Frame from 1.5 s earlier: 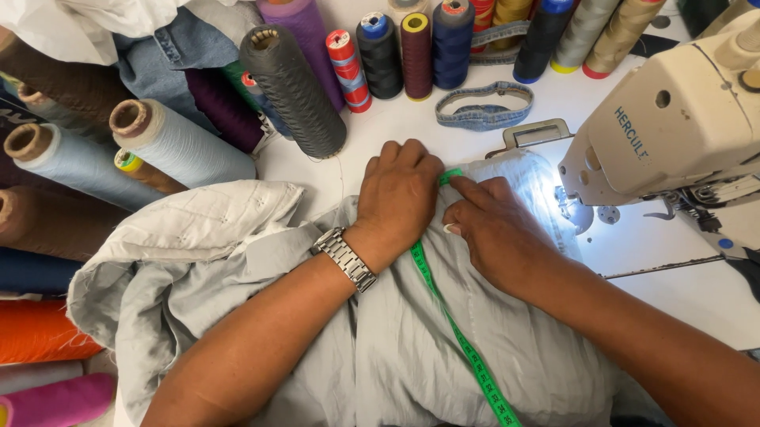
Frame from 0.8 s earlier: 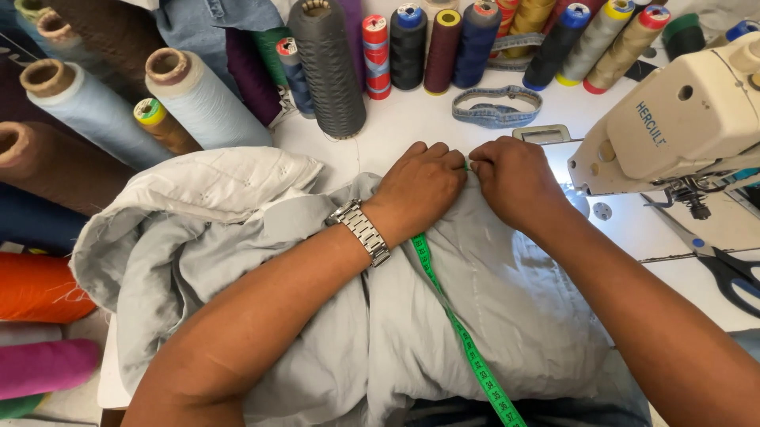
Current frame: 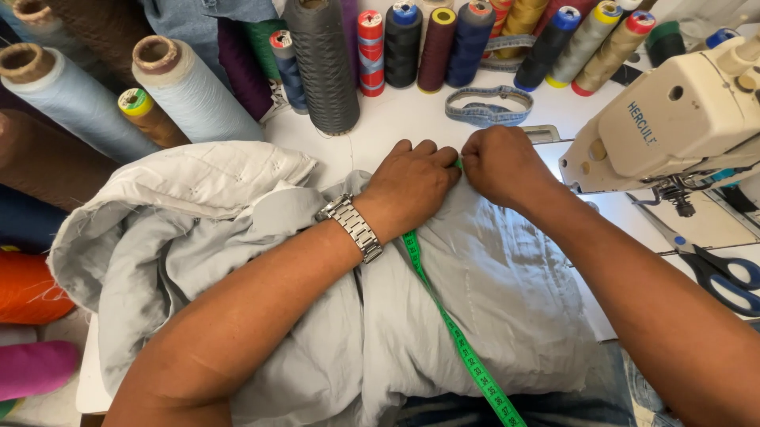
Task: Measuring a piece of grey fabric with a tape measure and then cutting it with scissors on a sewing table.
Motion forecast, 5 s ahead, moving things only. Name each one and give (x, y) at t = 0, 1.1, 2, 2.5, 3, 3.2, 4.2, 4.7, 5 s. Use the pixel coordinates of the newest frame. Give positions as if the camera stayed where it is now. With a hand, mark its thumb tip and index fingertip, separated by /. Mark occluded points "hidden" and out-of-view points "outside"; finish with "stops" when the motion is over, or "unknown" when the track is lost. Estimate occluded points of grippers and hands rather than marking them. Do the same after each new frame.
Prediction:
grey fabric garment: (338, 291) (352, 281) (364, 287) (337, 278) (360, 269) (362, 272) (371, 279) (366, 302) (368, 306)
green tape measure: (454, 332) (459, 341) outside stops
black and blue scissors: (686, 247) (686, 247) (686, 247) (686, 247) (686, 247) (686, 247) (686, 247) (684, 244) outside
small white tailor's chalk: hidden (606, 283) (712, 203) stops
left hand: (439, 178)/(447, 184) (447, 171)/(467, 155) (495, 360)/(487, 299) (449, 224)/(425, 181) outside/(578, 426) outside/(574, 426) outside/(562, 420) outside outside
right hand: (475, 158)/(468, 165) (607, 265)/(597, 252) (584, 343)/(577, 317) (546, 315)/(529, 300) (547, 286)/(526, 274) (589, 298)/(575, 278) outside (710, 290)/(713, 231) outside

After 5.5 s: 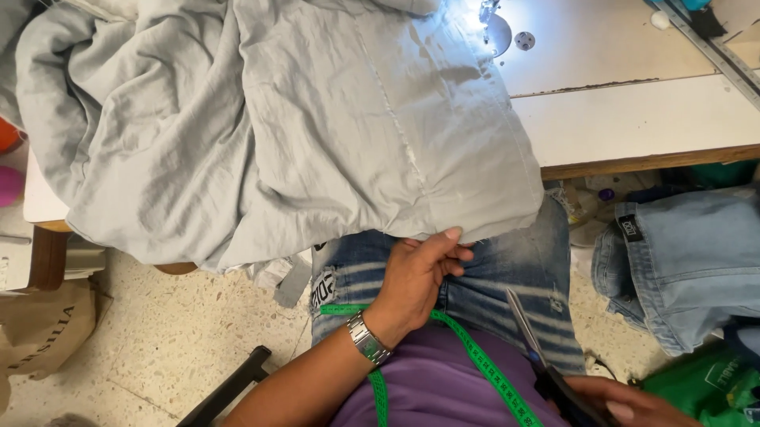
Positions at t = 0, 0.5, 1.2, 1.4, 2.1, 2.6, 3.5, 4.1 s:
black and blue scissors: (541, 368) (505, 320) (488, 304) (488, 298) (492, 307) stops
left hand: (460, 233)/(467, 252) (465, 235)/(474, 258) (461, 241)/(467, 260) (462, 244)/(467, 264) (465, 250)/(467, 263) (466, 260)/(472, 270) (464, 256)/(464, 264) (463, 267)/(462, 269)
right hand: (605, 400)/(571, 383) (496, 376)/(499, 306) (476, 356)/(484, 300) (476, 351)/(481, 294) (482, 358)/(489, 307) (474, 354)/(480, 299) (478, 356)/(480, 308) (477, 354)/(477, 311)

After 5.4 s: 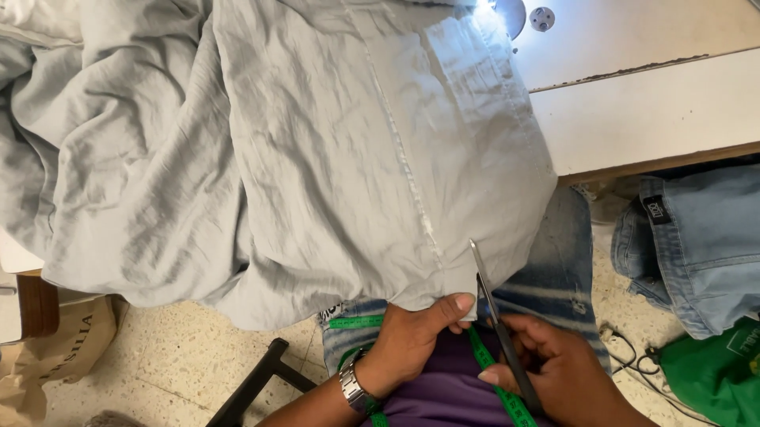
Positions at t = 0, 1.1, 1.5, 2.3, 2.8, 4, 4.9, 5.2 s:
grey fabric garment: (261, 160) (254, 152) (260, 148) (259, 149) (264, 150) (260, 144) (261, 147) (264, 149)
black and blue scissors: (499, 323) (495, 294) (493, 282) (496, 287) (495, 267) (497, 266) (484, 240) (487, 239)
left hand: (467, 301)/(466, 315) (465, 303)/(466, 316) (463, 306)/(462, 319) (472, 287)/(474, 285) (473, 290)/(475, 286) (473, 304)/(480, 287) (471, 300)/(472, 265) (467, 301)/(471, 304)
right hand: (484, 374)/(487, 320) (483, 343)/(484, 299) (478, 331)/(481, 284) (484, 342)/(482, 297) (479, 318)/(480, 274) (480, 322)/(480, 283) (466, 295)/(472, 266) (467, 287)/(475, 253)

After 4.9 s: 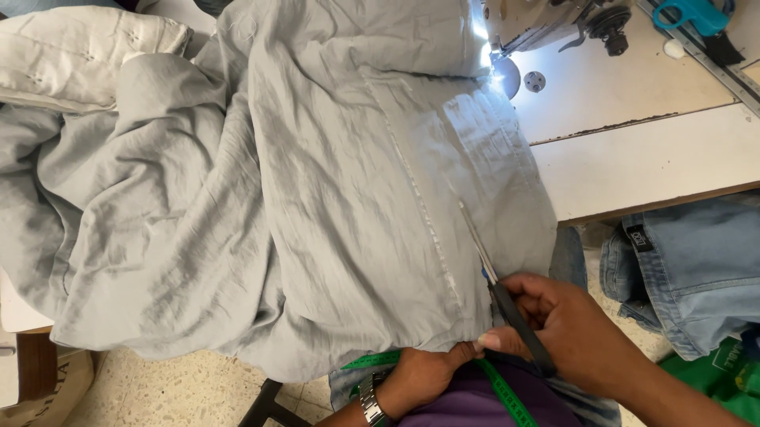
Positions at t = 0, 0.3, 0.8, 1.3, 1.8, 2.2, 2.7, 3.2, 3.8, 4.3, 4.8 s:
grey fabric garment: (273, 196) (275, 196) (278, 195) (280, 193) (281, 192) (278, 197) (283, 195) (283, 192) (284, 192) (277, 194) (278, 172)
black and blue scissors: (495, 283) (498, 282) (493, 269) (489, 265) (492, 271) (490, 270) (491, 254) (491, 247) (488, 228) (489, 261) (483, 296)
left hand: (484, 342)/(481, 304) (478, 341)/(481, 343) (477, 341)/(482, 348) (471, 342)/(481, 349) (475, 348)/(484, 350) (470, 348)/(481, 351) (469, 350)/(481, 353) (465, 357)/(478, 354) (478, 356)/(478, 333) (440, 354)/(428, 285) (433, 329)/(424, 255)
right hand: (482, 340)/(484, 309) (483, 331)/(485, 295) (480, 321)/(478, 283) (474, 316)/(479, 291) (477, 323)/(482, 293) (477, 318)/(482, 296) (473, 303)/(480, 281) (471, 292)/(476, 274) (467, 276)/(474, 259) (474, 313)/(480, 294) (463, 349)/(469, 318)

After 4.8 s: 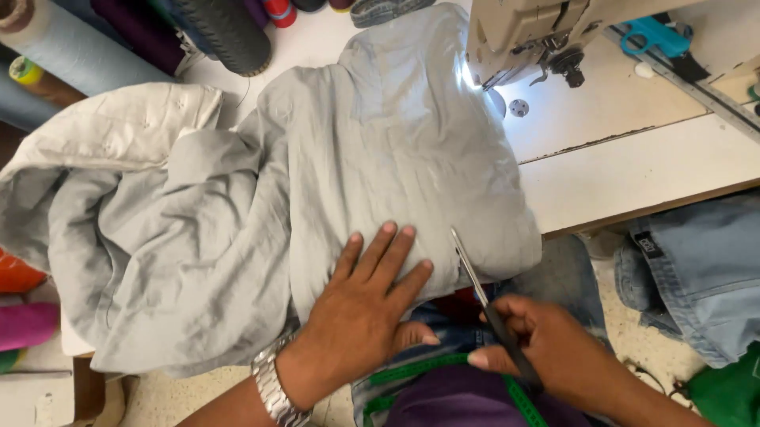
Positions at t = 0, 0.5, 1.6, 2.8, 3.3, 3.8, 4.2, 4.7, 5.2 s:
grey fabric garment: (297, 208) (306, 194) (310, 185) (311, 181) stops
black and blue scissors: (488, 308) (478, 314) (474, 325) (476, 322) (483, 332) (481, 324) (476, 312) (478, 305) (482, 293)
left hand: (440, 339)/(428, 273) (438, 247)/(421, 235) (428, 273)/(435, 266) (433, 275)/(438, 271) (435, 274)/(434, 272) (438, 280)/(438, 276) (434, 285)/(436, 282) stops
right hand: (472, 360)/(478, 331) (453, 353)/(461, 321) (454, 372)/(459, 339) (450, 371)/(456, 334) (461, 375)/(466, 346) (458, 363)/(463, 339) (454, 351)/(463, 330) (454, 345)/(463, 322) (456, 332)/(468, 317)

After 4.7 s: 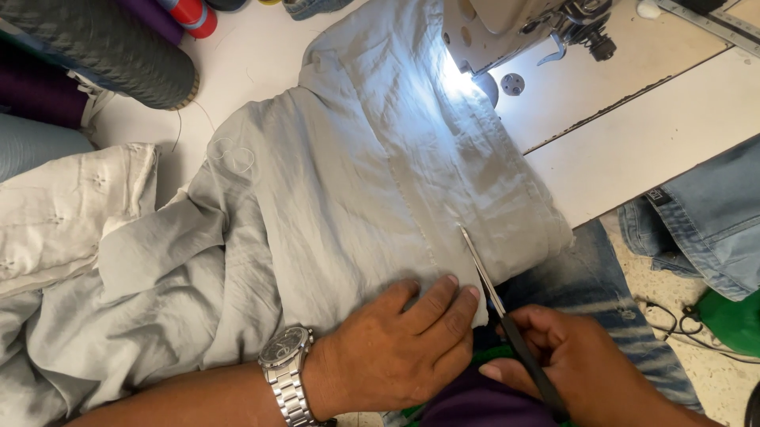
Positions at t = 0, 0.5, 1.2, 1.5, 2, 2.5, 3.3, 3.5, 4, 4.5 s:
grey fabric garment: (285, 237) (286, 235) (284, 236) (282, 238) (277, 255) (286, 248) (289, 247) (286, 251) (294, 242) (295, 241)
black and blue scissors: (505, 318) (506, 305) (496, 286) (506, 297) (514, 338) (518, 335) (530, 352) (527, 360) (551, 379) (520, 359)
left hand: (468, 342)/(462, 331) (463, 344)/(462, 333) (466, 340)/(463, 331) (464, 340)/(458, 335) (438, 331)/(409, 224) (481, 325)/(438, 309) (448, 311)/(450, 293) (437, 299)/(445, 292) (441, 299)/(442, 285) (450, 305)/(447, 289)
right hand: (490, 372)/(490, 339) (489, 359)/(496, 334) (479, 346)/(476, 311) (491, 358)/(500, 333) (507, 393)/(499, 352) (508, 394)/(510, 358) (518, 394)/(519, 375) (521, 404)/(527, 384) outside/(538, 401) (511, 404)/(510, 384)

